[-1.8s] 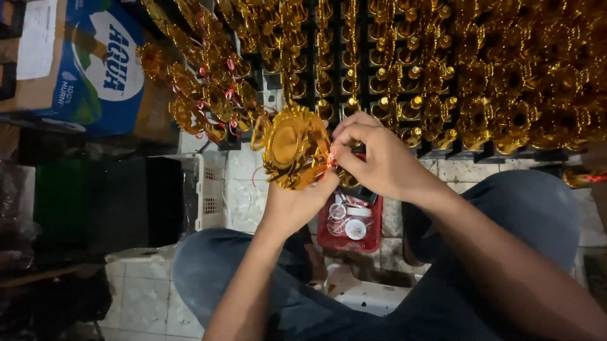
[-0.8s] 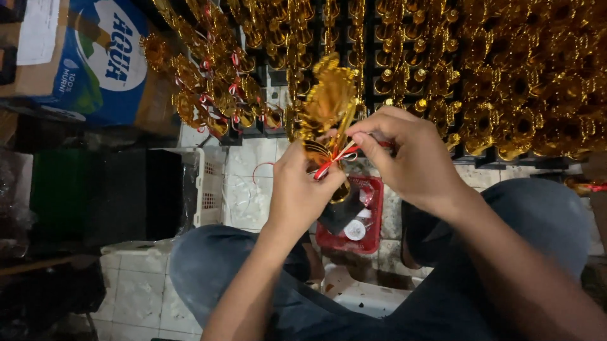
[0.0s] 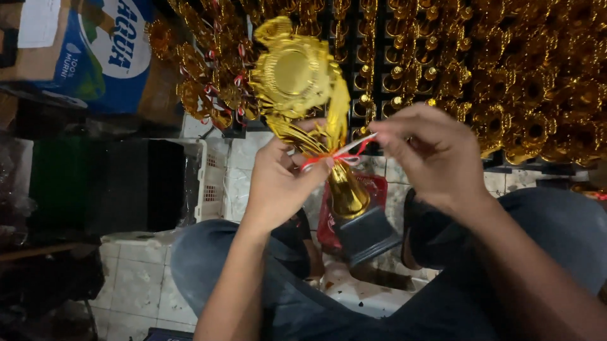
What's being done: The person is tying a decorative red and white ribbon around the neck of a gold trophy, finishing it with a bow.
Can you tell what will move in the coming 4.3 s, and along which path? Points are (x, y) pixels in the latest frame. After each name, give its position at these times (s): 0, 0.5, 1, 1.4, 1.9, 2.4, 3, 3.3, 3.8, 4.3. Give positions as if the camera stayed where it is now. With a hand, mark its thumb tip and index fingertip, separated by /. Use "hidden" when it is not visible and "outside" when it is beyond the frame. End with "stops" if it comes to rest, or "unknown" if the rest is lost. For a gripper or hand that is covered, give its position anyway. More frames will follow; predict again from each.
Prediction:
gold trophy with black base: (324, 144) (322, 142) (333, 142) (349, 151) (343, 145) (340, 143) (334, 145) (335, 146) (334, 145) (344, 146)
red and white ribbon: (337, 156) (328, 152) (337, 154) (347, 161) (348, 157) (343, 159) (343, 152) (345, 152) (343, 150) (352, 153)
left hand: (331, 159)/(327, 126) (323, 149)/(315, 128) (337, 155)/(328, 129) (350, 164)/(348, 150) (348, 161)/(326, 173) (352, 163)/(349, 167) (344, 154)/(329, 174) (345, 155)/(344, 153) (341, 155)/(334, 149) (356, 161)/(348, 156)
right hand: (381, 141)/(375, 128) (360, 172)/(346, 165) (355, 164)/(352, 151) (370, 160)/(366, 157) (360, 167)/(360, 135) (362, 167)/(358, 126) (362, 160)/(357, 154) (366, 161)/(362, 166) (375, 167)/(367, 164) (363, 150)/(363, 134)

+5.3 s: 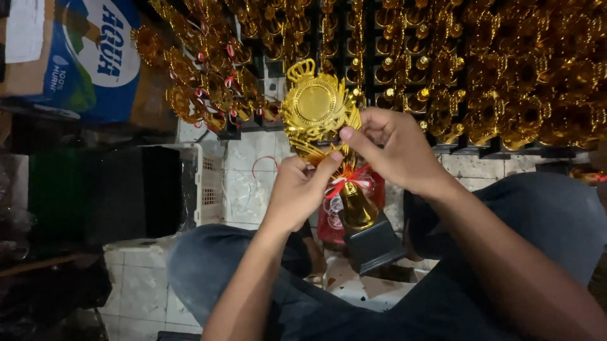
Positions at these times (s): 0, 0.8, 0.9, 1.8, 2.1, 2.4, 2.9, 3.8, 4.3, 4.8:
gold trophy with black base: (340, 163) (332, 143) (329, 140) (337, 141) (343, 143) (341, 143) (344, 143) (314, 137) (212, 151) (170, 169)
red and white ribbon: (348, 180) (341, 156) (339, 156) (343, 158) (345, 161) (343, 160) (349, 160) (319, 142) (225, 166) (188, 186)
left hand: (332, 159)/(338, 166) (346, 167)/(345, 146) (344, 166)/(345, 153) (349, 164)/(349, 144) (351, 163)/(352, 146) (350, 160)/(352, 158) (356, 170)/(355, 157) (264, 171)/(253, 152) (203, 158)/(202, 160) (155, 167)/(159, 171)
right hand: (342, 129)/(350, 145) (369, 149)/(370, 144) (370, 149)/(368, 147) (364, 155)/(361, 153) (366, 154)/(365, 154) (366, 153)/(367, 155) (369, 143)/(364, 145) (312, 196)/(354, 120) (316, 195)/(314, 171) (315, 173)/(297, 161)

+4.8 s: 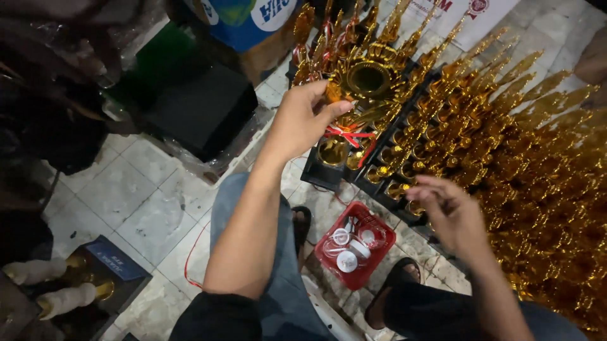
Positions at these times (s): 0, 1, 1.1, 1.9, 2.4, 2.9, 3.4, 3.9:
gold trophy with black base: (349, 116) (397, 280) (395, 292) (372, 275) (377, 274) (376, 276) stops
red and white ribbon: (349, 135) (381, 301) (380, 311) (373, 289) stops
left hand: (344, 107)/(338, 111) (400, 272)/(376, 285) (396, 285)/(367, 298) (366, 296)/(370, 285) (377, 295)/(373, 292) (362, 287)/(360, 296) (347, 278)/(349, 289) (355, 288)/(350, 301)
right hand: (425, 194)/(418, 176) (398, 302)/(397, 300) (392, 310)/(396, 310) (377, 301)/(378, 302) (384, 296)/(380, 299) (389, 285)/(382, 295) (387, 284)/(383, 296) (391, 284)/(388, 295)

